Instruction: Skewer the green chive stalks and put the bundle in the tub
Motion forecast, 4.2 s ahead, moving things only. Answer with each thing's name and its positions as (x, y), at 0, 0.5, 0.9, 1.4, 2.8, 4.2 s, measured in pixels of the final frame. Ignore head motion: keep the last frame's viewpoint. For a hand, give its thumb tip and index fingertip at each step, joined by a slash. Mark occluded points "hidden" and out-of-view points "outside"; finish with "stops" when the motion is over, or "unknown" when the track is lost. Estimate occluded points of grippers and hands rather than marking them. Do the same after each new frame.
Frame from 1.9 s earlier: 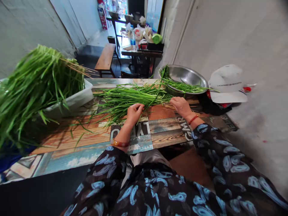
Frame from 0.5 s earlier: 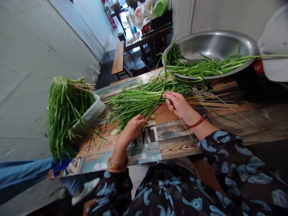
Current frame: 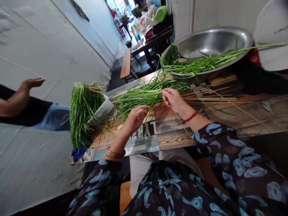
thin bamboo skewer: (176, 115) (176, 113) (175, 113) (174, 116) (164, 122) (167, 123)
green chive stalk: hidden hidden (132, 116) (118, 125) (136, 130) (137, 129)
left hand: (147, 114)/(149, 117) (163, 122)/(164, 124) (141, 99)/(143, 98) (127, 107)/(130, 107) (145, 104)/(149, 109) (149, 107)/(150, 109)
right hand: (161, 92)/(160, 94) (164, 90)/(164, 91) (164, 90)/(163, 90) (161, 95)/(158, 91) (149, 109)/(149, 110) (150, 109)/(150, 110)

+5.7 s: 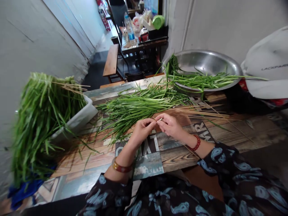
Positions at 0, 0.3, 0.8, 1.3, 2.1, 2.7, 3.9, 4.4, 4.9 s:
thin bamboo skewer: (177, 139) (186, 137) (186, 133) (182, 136) stops
green chive stalk: (137, 149) (146, 143) (154, 135) (148, 145) (147, 146) (149, 143) (147, 149) stops
green chive stalk: hidden hidden hidden (140, 141) (142, 147) (144, 146) (145, 151) stops
left hand: (157, 123)/(157, 127) (153, 114)/(154, 113) (165, 107)/(164, 109) (159, 117)/(158, 119) (158, 119)/(158, 119) (158, 119)/(159, 118) (163, 123)/(165, 123) (159, 122)/(162, 122) (158, 120)/(159, 124)
right hand: (157, 122)/(157, 122) (168, 120)/(167, 121) (169, 115)/(170, 119) (162, 119)/(158, 121) (161, 121)/(157, 122) (162, 121)/(157, 122) (162, 117)/(161, 118) (160, 122)/(159, 117) (163, 117)/(158, 115)

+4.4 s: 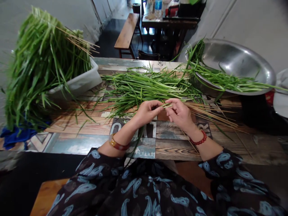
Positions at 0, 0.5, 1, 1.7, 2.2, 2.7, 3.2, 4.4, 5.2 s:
thin bamboo skewer: (183, 130) (183, 131) (184, 134) (190, 131) (191, 129) (192, 129) (190, 130) (185, 132) (187, 132)
green chive stalk: (142, 131) (143, 132) (144, 132) (146, 118) (154, 111) (154, 113) (152, 115) (149, 122) (151, 121)
green chive stalk: (139, 132) (140, 132) (142, 132) (146, 115) hidden hidden hidden hidden hidden
green chive stalk: hidden hidden hidden hidden hidden (138, 104) (141, 112) (141, 118) (142, 116)
left hand: (165, 109)/(167, 110) (164, 105)/(163, 110) (169, 114)/(171, 115) (121, 120)/(124, 112) (175, 99)/(176, 99) (159, 100)/(161, 99) (163, 107)/(165, 108) (169, 108)/(168, 108) (169, 108)/(168, 107)
right hand: (166, 109)/(165, 104) (171, 104)/(165, 101) (170, 109)/(168, 109) (179, 105)/(178, 107) (182, 102)/(180, 104) (181, 103)/(179, 106) (178, 106)/(171, 104) (171, 112)/(165, 109) (171, 112)/(165, 110)

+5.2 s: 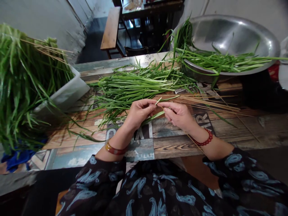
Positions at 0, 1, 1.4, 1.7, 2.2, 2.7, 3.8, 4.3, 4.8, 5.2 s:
green chive stalk: hidden hidden hidden hidden hidden hidden (132, 105) (135, 110) (133, 115) (133, 116)
left hand: (159, 106)/(159, 104) (160, 107)/(159, 106) (156, 106)/(159, 106) (155, 107)/(158, 108) (163, 111)/(165, 111) (161, 111)/(163, 111) (156, 105)/(159, 103) (154, 103)/(157, 99) (157, 103)/(158, 103) (158, 103)/(159, 104)
right hand: (163, 109)/(157, 109) (163, 109)/(156, 108) (163, 109)/(158, 105) (163, 110)/(158, 100) (168, 102)/(162, 105) (162, 109)/(160, 104) (166, 104)/(167, 105) (165, 103)/(166, 103) (165, 104)/(160, 103) (164, 105)/(160, 104)

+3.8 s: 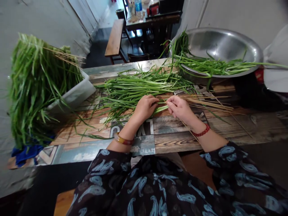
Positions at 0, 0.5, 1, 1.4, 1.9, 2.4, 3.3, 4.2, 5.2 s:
thin bamboo skewer: (184, 123) (183, 123) (181, 124) (180, 124) (180, 124) (179, 124) (178, 122) (179, 130) (185, 128)
green chive stalk: (142, 116) (142, 116) (144, 117) (143, 118) (142, 119) (142, 119) (137, 118) (138, 121) (146, 112)
green chive stalk: (135, 104) (138, 108) (136, 113) (136, 114) (135, 115) (135, 115) (134, 116) (136, 119) hidden
left hand: (157, 104)/(160, 103) (155, 102)/(158, 99) (158, 102)/(159, 102) (159, 102)/(160, 102) (158, 103)/(159, 106) (159, 105)/(159, 107) (161, 105)/(158, 107) (161, 108)/(161, 113) (164, 99)/(166, 99)
right hand: (166, 103)/(167, 104) (165, 101)/(166, 102) (165, 102)/(161, 102) (165, 103)/(160, 103) (164, 105)/(162, 105) (163, 105)/(161, 96) (163, 106)/(163, 108) (162, 109)/(165, 115) (169, 99)/(168, 91)

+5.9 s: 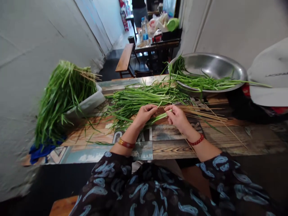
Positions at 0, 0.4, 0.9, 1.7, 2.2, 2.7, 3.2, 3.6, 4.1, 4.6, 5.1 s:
thin bamboo skewer: (181, 133) (177, 127) (177, 128) (177, 128) (177, 128) (178, 129) (176, 128) (176, 130) (179, 133) (179, 132) (177, 131)
green chive stalk: hidden hidden hidden hidden hidden hidden hidden hidden hidden (135, 109) (137, 118)
left hand: (160, 109)/(160, 110) (157, 109)/(158, 111) (157, 110)/(159, 110) (157, 110)/(159, 110) (157, 111)/(158, 112) (160, 114)/(163, 113) (156, 112)/(158, 110) (158, 115)/(161, 111) (152, 106)/(155, 105) (152, 105)/(152, 105) (158, 109)/(158, 111)
right hand: (166, 112)/(165, 111) (159, 110)/(159, 111) (161, 112)/(158, 111) (160, 112)/(157, 111) (160, 112)/(161, 111) (161, 109)/(159, 107) (160, 114)/(158, 107) (160, 115)/(158, 106) (161, 111)/(161, 112) (161, 111)/(161, 112) (161, 112)/(158, 111)

